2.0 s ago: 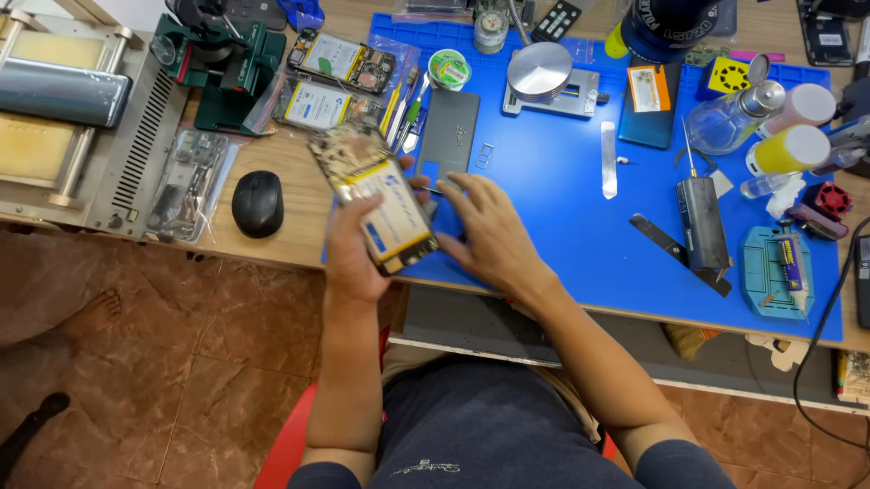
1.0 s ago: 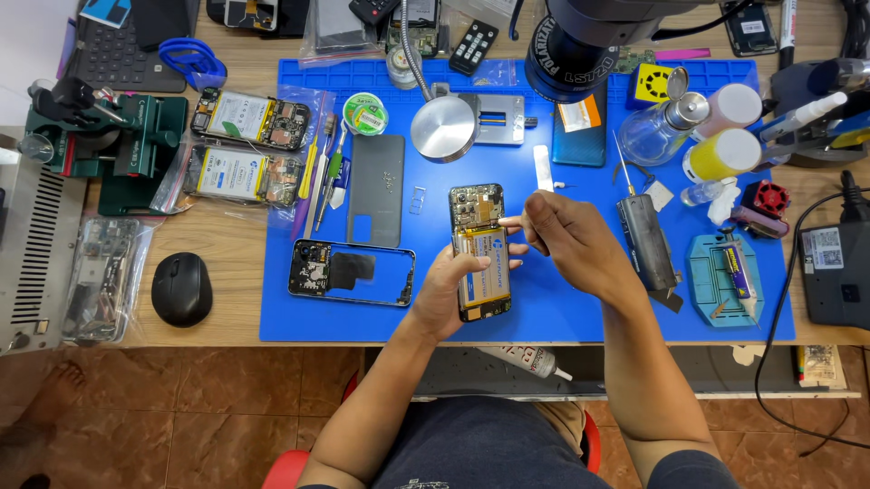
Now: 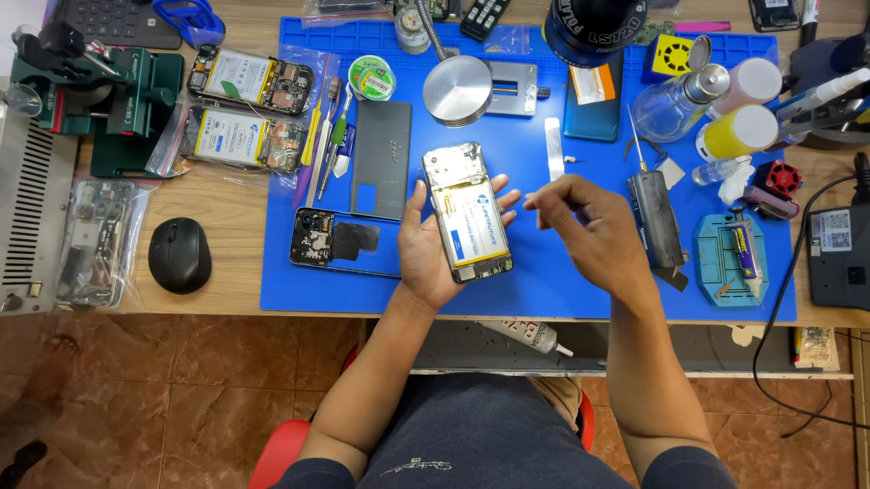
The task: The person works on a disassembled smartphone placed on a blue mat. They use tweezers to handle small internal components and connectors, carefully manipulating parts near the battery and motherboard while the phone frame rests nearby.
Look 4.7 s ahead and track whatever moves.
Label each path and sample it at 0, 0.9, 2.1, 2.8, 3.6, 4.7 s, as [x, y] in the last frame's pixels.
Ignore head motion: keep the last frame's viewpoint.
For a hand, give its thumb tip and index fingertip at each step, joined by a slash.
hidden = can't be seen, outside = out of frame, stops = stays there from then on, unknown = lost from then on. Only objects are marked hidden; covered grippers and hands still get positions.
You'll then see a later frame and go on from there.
left hand: [419, 180]/[487, 171] [426, 181]/[473, 167] [424, 182]/[481, 160] [442, 187]/[486, 165] [438, 184]/[487, 174] [433, 184]/[480, 175]
right hand: [539, 191]/[530, 211] [493, 263]/[483, 257] [501, 272]/[499, 253] [501, 262]/[506, 258] [502, 258]/[500, 256] [508, 256]/[506, 256]

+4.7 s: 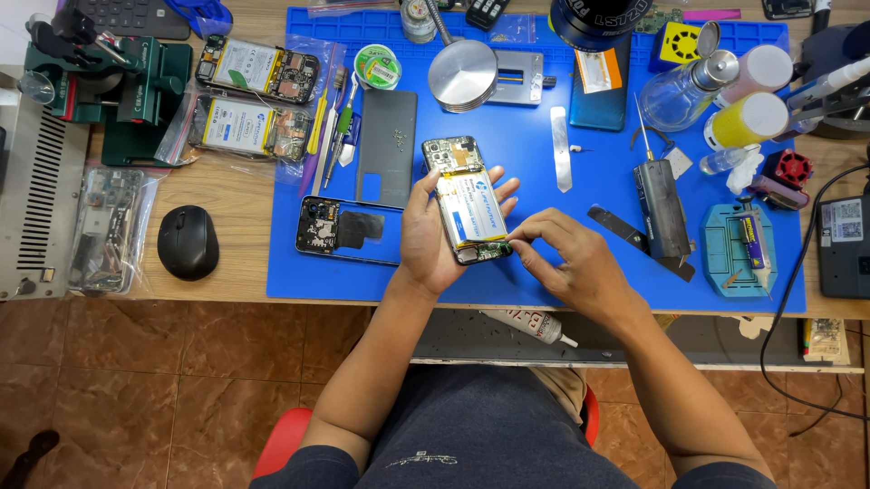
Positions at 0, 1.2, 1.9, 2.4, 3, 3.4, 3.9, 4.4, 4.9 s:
opened smartphone with exposed battery: [466, 200] [471, 201] [478, 205] [483, 208] [499, 225] [512, 236] stops
left hand: [439, 169]/[486, 162] [448, 172]/[491, 165] [457, 181]/[498, 164] [462, 185]/[513, 173] [508, 223]/[528, 199] [518, 231]/[520, 210] [518, 229]/[520, 208] [522, 235]/[521, 208] [525, 234]/[523, 208]
right hand: [513, 241]/[511, 241] [509, 232]/[503, 232] [510, 238]/[505, 229] [513, 241]/[511, 231] [554, 202]/[564, 171] [527, 214]/[522, 160] [516, 214]/[508, 162] [514, 215]/[500, 172] [516, 221]/[497, 181]

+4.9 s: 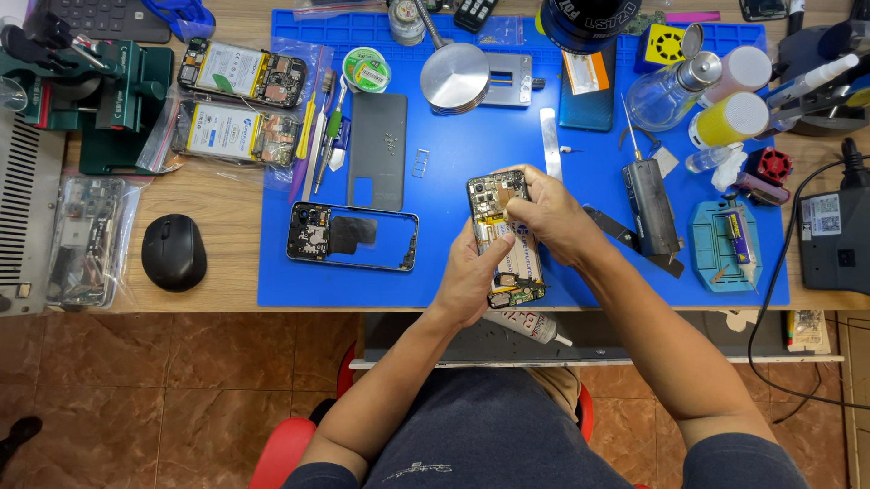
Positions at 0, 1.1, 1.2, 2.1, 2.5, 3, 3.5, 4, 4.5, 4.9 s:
opened smartphone with exposed battery: [506, 239] [453, 196] [452, 190] [474, 191] [477, 192] [474, 193] [470, 193] [473, 198] [458, 194] [471, 197]
left hand: [519, 237]/[516, 211] [468, 202]/[444, 154] [465, 199]/[435, 148] [473, 232]/[473, 165] [477, 257]/[476, 166] [484, 264]/[474, 168] [488, 266]/[470, 175] [487, 257]/[472, 176] [464, 224]/[458, 182] [475, 211]/[480, 183]
right hand: [509, 223]/[489, 184] [519, 244]/[517, 190] [507, 251]/[501, 204] [520, 230]/[519, 227] [523, 230]/[520, 227] [520, 232]/[517, 229] [519, 235]/[519, 230] [522, 228]/[520, 220] [568, 177]/[565, 165] [327, 174]/[318, 178]

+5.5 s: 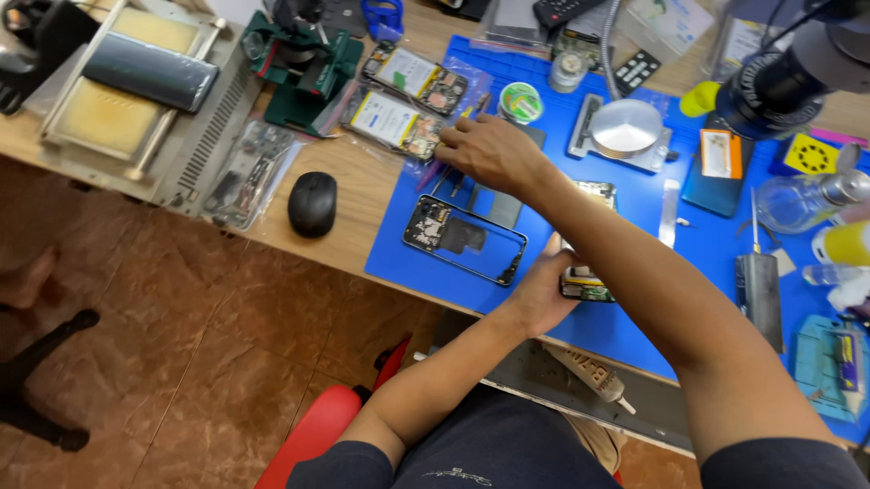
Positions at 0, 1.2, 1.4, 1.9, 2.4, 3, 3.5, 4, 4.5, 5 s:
long metal tweezers: hidden [491, 140] [699, 177] [696, 319] [684, 318] [684, 316] stops
left hand: [588, 250]/[591, 239] [578, 262]/[585, 250] [589, 268]/[592, 222] [591, 289]/[592, 225] [595, 285]/[590, 219] [593, 292]/[588, 215] [594, 294]/[591, 218] [592, 295]/[591, 220] stops
right hand: [448, 154]/[448, 154] [464, 142]/[459, 133] [658, 188]/[667, 166] [658, 302]/[673, 297] [636, 302]/[650, 294] [637, 298]/[648, 294] [642, 297]/[648, 293] stops

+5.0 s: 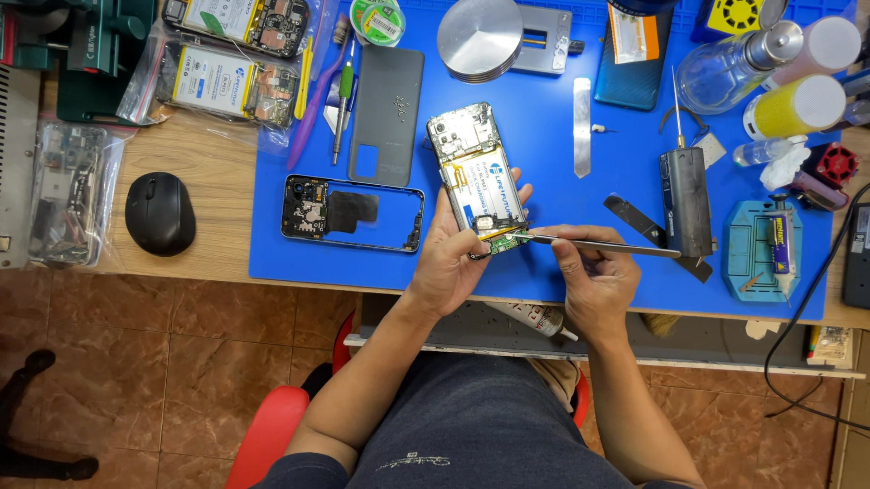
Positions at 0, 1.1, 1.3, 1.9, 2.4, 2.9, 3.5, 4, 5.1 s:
left hand: [488, 256]/[477, 160] [488, 258]/[485, 162] [489, 260]/[486, 161] [490, 249]/[489, 165] [492, 248]/[489, 166] [493, 248]/[488, 165] [495, 248]/[492, 166] [495, 248]/[493, 166] [499, 250]/[497, 171]

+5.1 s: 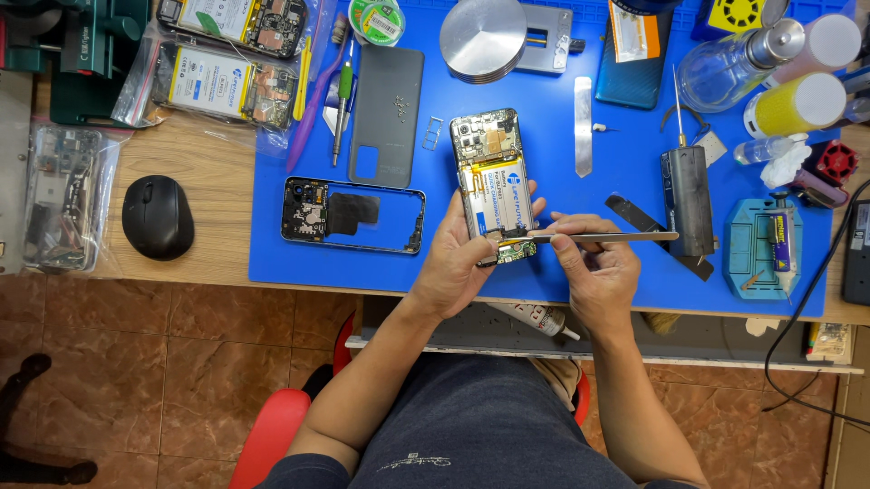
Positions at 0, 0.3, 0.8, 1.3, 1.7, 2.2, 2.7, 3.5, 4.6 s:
opened smartphone with exposed battery: [493, 187] [492, 188] [492, 187] [495, 188] [496, 189] [496, 189] [497, 190] [503, 193] [545, 231]
long metal tweezers: [597, 238] [601, 235] [598, 238] [598, 236] [592, 231] [601, 231] [596, 233] [593, 231] [575, 326]
left hand: [502, 252]/[500, 171] [501, 250]/[498, 171] [503, 252]/[499, 170] [504, 251]/[500, 170] [506, 250]/[499, 171] [505, 254]/[498, 171] [507, 252]/[500, 171] [509, 254]/[504, 175] [510, 277]/[546, 204]
right hand: [556, 236]/[561, 232] [560, 234]/[566, 230] [557, 236]/[564, 230] [552, 236]/[559, 232] [554, 233]/[559, 227] [562, 231]/[568, 227] [559, 235]/[564, 231] [554, 232]/[557, 228] [548, 277]/[518, 278]

